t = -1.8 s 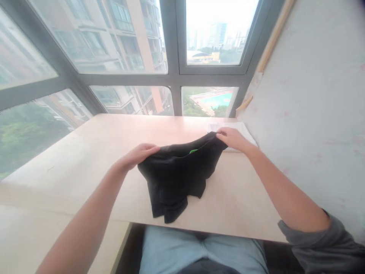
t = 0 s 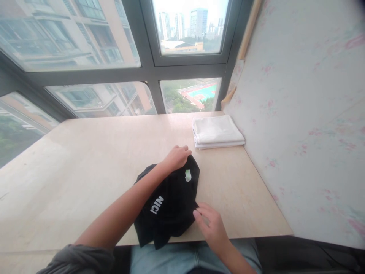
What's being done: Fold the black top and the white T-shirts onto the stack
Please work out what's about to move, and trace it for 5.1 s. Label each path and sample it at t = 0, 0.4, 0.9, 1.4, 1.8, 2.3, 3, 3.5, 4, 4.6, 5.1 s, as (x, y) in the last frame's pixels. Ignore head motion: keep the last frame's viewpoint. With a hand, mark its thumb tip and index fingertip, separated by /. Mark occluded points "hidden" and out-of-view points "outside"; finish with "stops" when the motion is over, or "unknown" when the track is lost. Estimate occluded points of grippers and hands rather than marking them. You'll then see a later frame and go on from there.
black sleeveless top: (168, 202) (167, 201) (164, 188) (157, 180) (174, 201) (170, 201) (171, 200) (173, 200) (170, 200) (169, 197) (173, 197)
left hand: (186, 156)/(188, 158) (164, 158)/(170, 156) (123, 151)/(125, 150) unknown
right hand: (196, 211)/(192, 220) (202, 207)/(194, 199) (212, 148)/(216, 155) (203, 99)/(201, 98) (202, 192)/(191, 187) (215, 185)/(213, 181) (206, 183)/(203, 176) (206, 185)/(204, 184) (204, 184)/(203, 183) (213, 175)/(211, 163) (208, 168)/(205, 159)

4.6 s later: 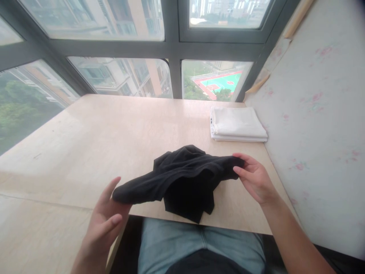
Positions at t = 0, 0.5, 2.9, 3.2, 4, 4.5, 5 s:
black sleeveless top: (185, 181) (186, 181) (198, 197) (195, 201) (223, 231) (212, 225) (196, 192)
left hand: (128, 208)/(124, 176) (149, 170)/(147, 160) unknown
right hand: (234, 166)/(230, 155) (225, 159)/(221, 149) (225, 58)/(224, 66) (226, 54)/(218, 58) (318, 162)/(285, 143) (281, 255)/(264, 210) (287, 273)/(267, 232)

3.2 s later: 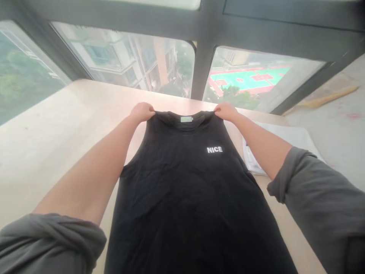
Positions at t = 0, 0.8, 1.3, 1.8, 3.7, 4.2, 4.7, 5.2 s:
black sleeveless top: (188, 199) (195, 197) (192, 202) (187, 182) (191, 191) (182, 197) (182, 202) (180, 202)
left hand: (155, 115)/(155, 115) (165, 209)/(171, 184) (155, 240)/(153, 212) (139, 233)/(137, 209) outside/(59, 253) unknown
right hand: (218, 114)/(214, 114) (239, 176)/(229, 166) (225, 227)/(221, 202) (225, 234)/(220, 213) outside/(300, 262) outside (289, 272)/(274, 261) (239, 238)/(235, 215)

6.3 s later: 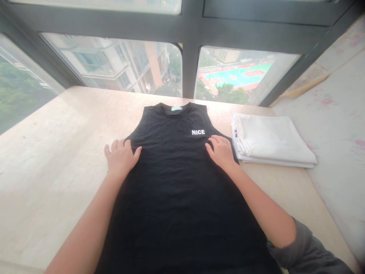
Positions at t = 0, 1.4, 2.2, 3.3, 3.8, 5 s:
black sleeveless top: (178, 187) (178, 191) (180, 208) (180, 200) (178, 184) (177, 187)
left hand: (142, 146)/(133, 139) (135, 180)/(132, 166) outside (163, 198)/(153, 180) (163, 180)/(154, 165) (292, 272)/(275, 255)
right hand: (207, 144)/(208, 139) (216, 190)/(215, 171) (256, 258)/(249, 234) (201, 192)/(203, 172) (200, 177)/(203, 160) (274, 202)/(267, 198)

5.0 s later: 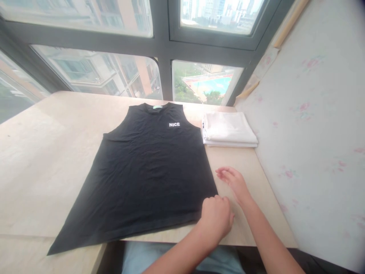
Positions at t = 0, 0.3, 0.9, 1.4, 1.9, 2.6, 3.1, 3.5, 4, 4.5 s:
black sleeveless top: (153, 169) (151, 174) (149, 171) (139, 173) (140, 172) (141, 165) (146, 172) (146, 171) (141, 163) (142, 163)
left hand: (233, 214)/(225, 207) (220, 212)/(221, 205) (215, 215)/(218, 209) (161, 220)/(165, 210) (161, 224)/(165, 218) (181, 193)/(178, 175) unknown
right hand: (221, 169)/(219, 169) (196, 133)/(194, 132) (192, 128)/(194, 126) (165, 130)/(167, 132) (167, 131)/(166, 131) (168, 124)/(166, 119) (175, 108)/(179, 107) (171, 105)/(174, 105) (171, 113)/(172, 109) (166, 117)/(169, 112)

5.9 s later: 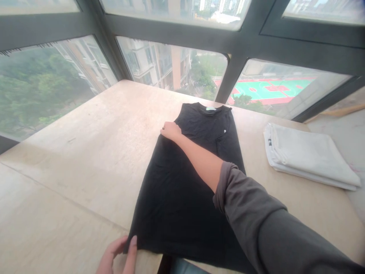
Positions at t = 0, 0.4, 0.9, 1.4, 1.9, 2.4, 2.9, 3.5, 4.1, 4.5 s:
black sleeveless top: (188, 183) (211, 185) (214, 182) (216, 180) (217, 179) (229, 184) (226, 179) (222, 173) (224, 169) (228, 183)
right hand: (162, 132)/(164, 131) (202, 125)/(200, 120) (214, 137)/(211, 131) (228, 170)/(223, 163) (239, 228)/(231, 209) (260, 236)/(249, 218) (201, 129)/(197, 120) (197, 105)/(196, 105) (202, 120)/(199, 112) (244, 181)/(239, 169)

